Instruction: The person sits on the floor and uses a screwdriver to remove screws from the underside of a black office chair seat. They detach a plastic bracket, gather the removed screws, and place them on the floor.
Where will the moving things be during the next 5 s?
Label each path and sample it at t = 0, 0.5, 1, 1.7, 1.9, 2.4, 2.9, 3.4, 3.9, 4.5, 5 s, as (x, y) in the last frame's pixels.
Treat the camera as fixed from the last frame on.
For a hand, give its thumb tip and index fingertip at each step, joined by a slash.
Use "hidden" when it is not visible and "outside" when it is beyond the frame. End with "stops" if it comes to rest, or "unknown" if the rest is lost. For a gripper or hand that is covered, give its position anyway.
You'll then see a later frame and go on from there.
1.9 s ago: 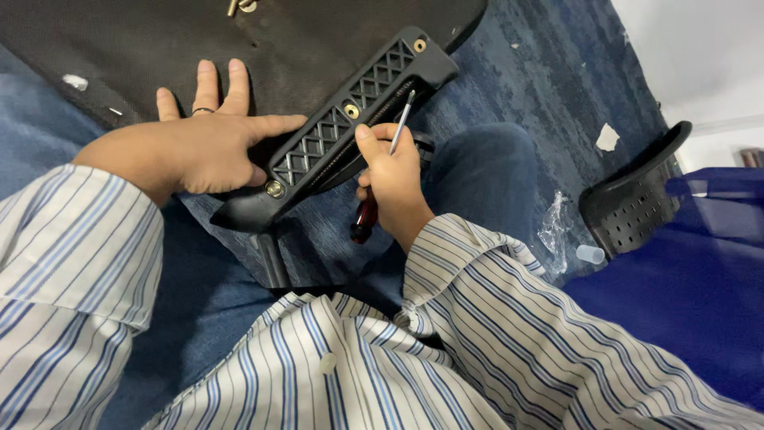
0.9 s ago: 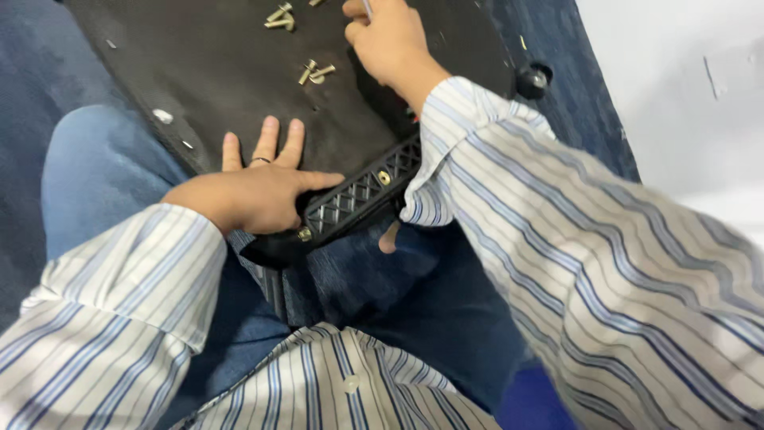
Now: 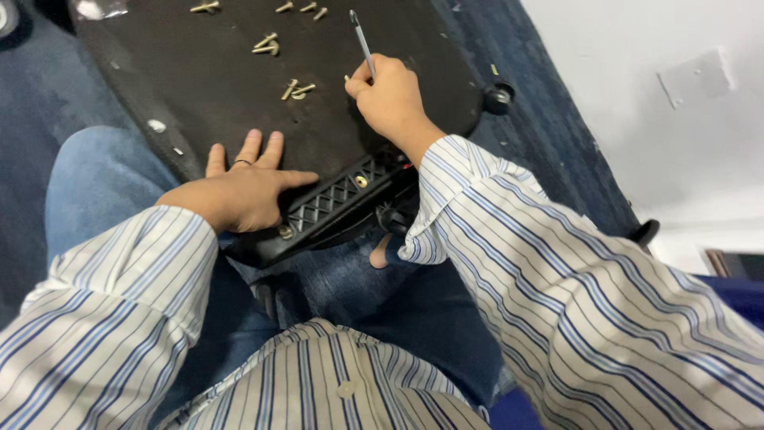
screwdriver with dark red handle: (376, 90) (403, 151) (392, 186) (382, 178) (372, 172) (369, 172) (368, 173) (360, 147) (340, 60) (329, 30) (453, 119)
short brass screw: (347, 79) (351, 120) (355, 160) (349, 173) hidden hidden hidden hidden (348, 187) (348, 187) hidden
short brass screw: (309, 7) (309, 7) (309, 7) (309, 7) (309, 7) (309, 7) (309, 7) (309, 7) (309, 7) (290, 30) (413, 112)
left hand: (268, 217)/(317, 177) (287, 209)/(324, 181) (309, 189)/(306, 186) (308, 206)/(305, 197) (307, 206)/(305, 196) (302, 204)/(301, 197) (304, 202)/(303, 201) (314, 192)/(307, 190) (317, 210)/(308, 201) (335, 189)/(314, 186) (329, 175)/(340, 130)
right hand: (349, 82)/(358, 83) (371, 131)/(372, 125) (364, 165)/(360, 166) (353, 171)/(354, 177) (346, 166)/(350, 164) (341, 171)/(349, 166) (336, 178)/(357, 181) (332, 147)/(346, 150) (320, 56)/(320, 57) (303, 44)/(304, 35) (419, 99)/(424, 112)

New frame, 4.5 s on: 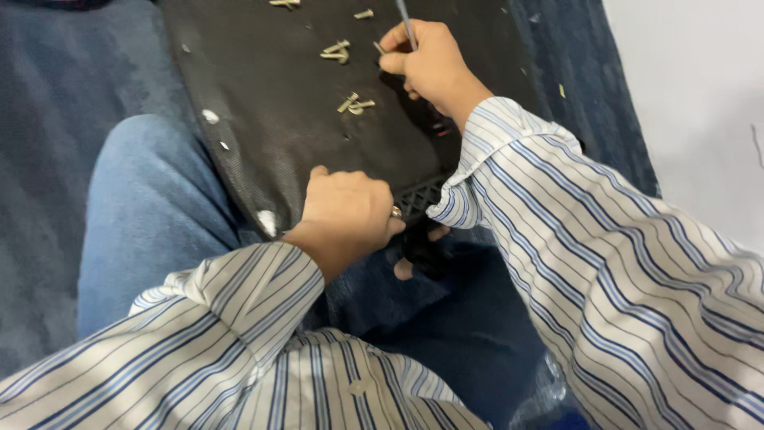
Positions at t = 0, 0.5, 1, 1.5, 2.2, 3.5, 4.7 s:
screwdriver with dark red handle: (415, 50) (535, 176) (524, 200) (510, 199) (489, 254) (547, 206) (544, 189)
short brass screw: (380, 49) (496, 162) (479, 189) (472, 186) (479, 188) (481, 203) (493, 211)
left hand: (394, 231)/(370, 221) (390, 214)/(411, 167) (398, 225)/(420, 173) (396, 220)/(419, 170) (402, 204)/(419, 170) (395, 200)/(431, 166) (395, 201)/(439, 167)
right hand: (385, 61)/(387, 50) (503, 148)/(504, 162) (489, 179)/(486, 190) (474, 176)/(487, 185) (485, 209)/(478, 217) (584, 211)/(596, 191) (557, 171)/(598, 169)

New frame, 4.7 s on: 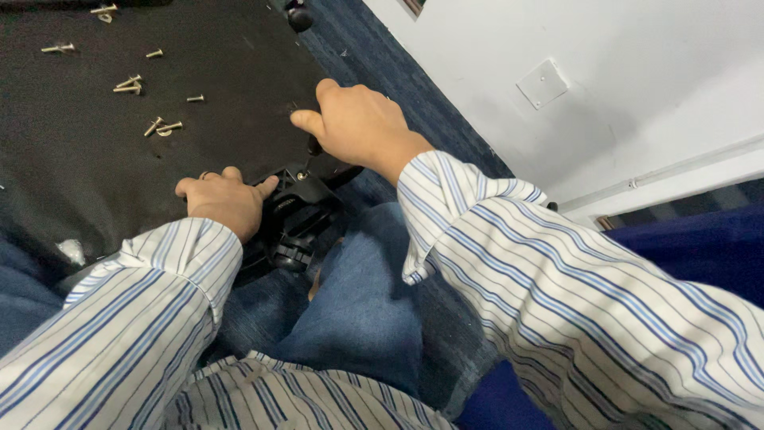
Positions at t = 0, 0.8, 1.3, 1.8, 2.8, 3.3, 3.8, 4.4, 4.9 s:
right hand: (306, 123)/(336, 112) (328, 140)/(344, 120) (321, 133)/(334, 107) (322, 139)/(323, 104) (316, 124)/(328, 94) (309, 117)/(318, 87) (316, 121)/(335, 102) (321, 118)/(327, 88) (322, 120)/(312, 90)

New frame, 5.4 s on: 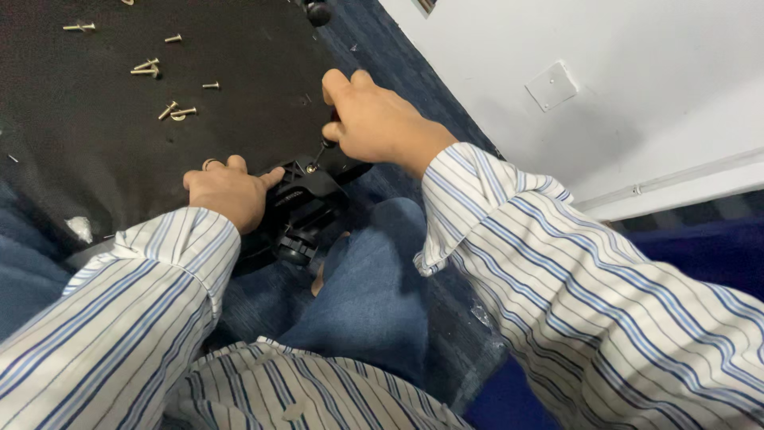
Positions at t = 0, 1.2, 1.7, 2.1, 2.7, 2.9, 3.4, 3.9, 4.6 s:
right hand: (332, 127)/(338, 105) (338, 126)/(354, 108) (347, 126)/(361, 108) (342, 130)/(352, 106) (340, 115)/(358, 110) (346, 131)/(355, 106) (343, 123)/(368, 98) (338, 126)/(367, 106) (328, 124)/(328, 97)

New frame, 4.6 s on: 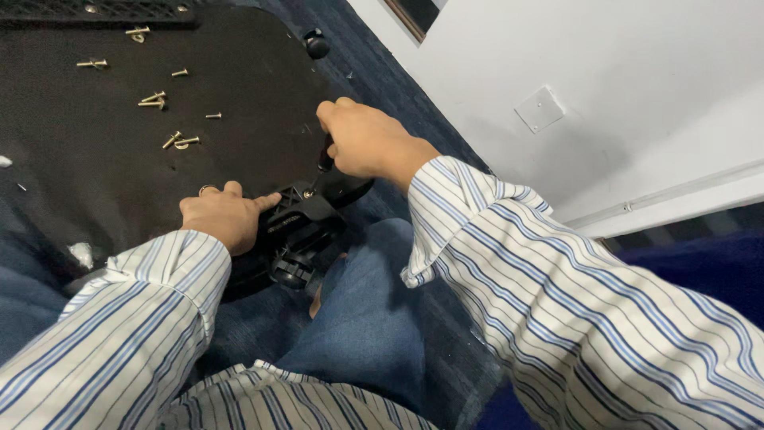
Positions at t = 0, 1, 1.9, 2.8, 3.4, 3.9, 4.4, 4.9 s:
right hand: (329, 148)/(329, 123) (334, 162)/(340, 136) (333, 157)/(340, 132) (337, 155)/(351, 136) (331, 157)/(331, 145) (339, 152)/(348, 132) stops

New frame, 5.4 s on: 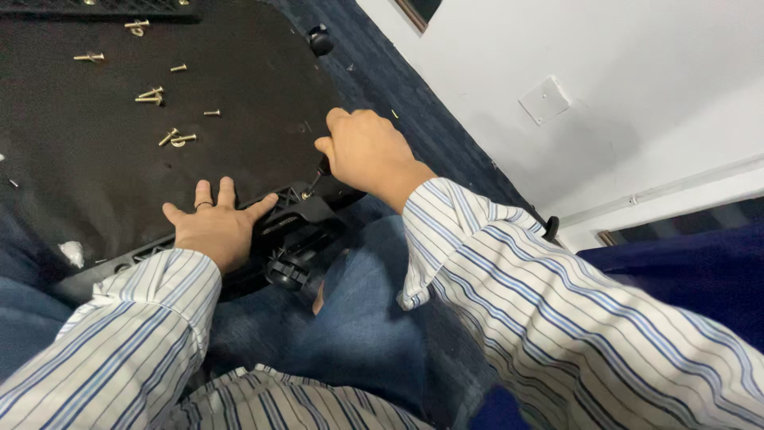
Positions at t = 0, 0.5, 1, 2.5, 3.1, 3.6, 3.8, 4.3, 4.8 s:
screwdriver with dark red handle: (326, 165) (325, 171) (337, 171) (329, 183) (289, 210) (278, 217) (276, 217) (255, 217) (276, 219)
short brass screw: (306, 195) (306, 199) (306, 198) (315, 210) (302, 216) hidden hidden hidden hidden
left hand: (240, 248)/(272, 200) (241, 247)/(273, 201) (242, 253)/(275, 203) (241, 265)/(244, 209) (227, 272)/(212, 235) (226, 275)/(211, 239) (225, 277)/(210, 241) stops
right hand: (327, 148)/(342, 136) (325, 166)/(335, 148) (349, 168)/(351, 146) (323, 171)/(345, 146) (299, 197)/(319, 178) (282, 206)/(302, 186) (279, 207)/(299, 188) (262, 214)/(261, 190) (286, 208)/(301, 190)

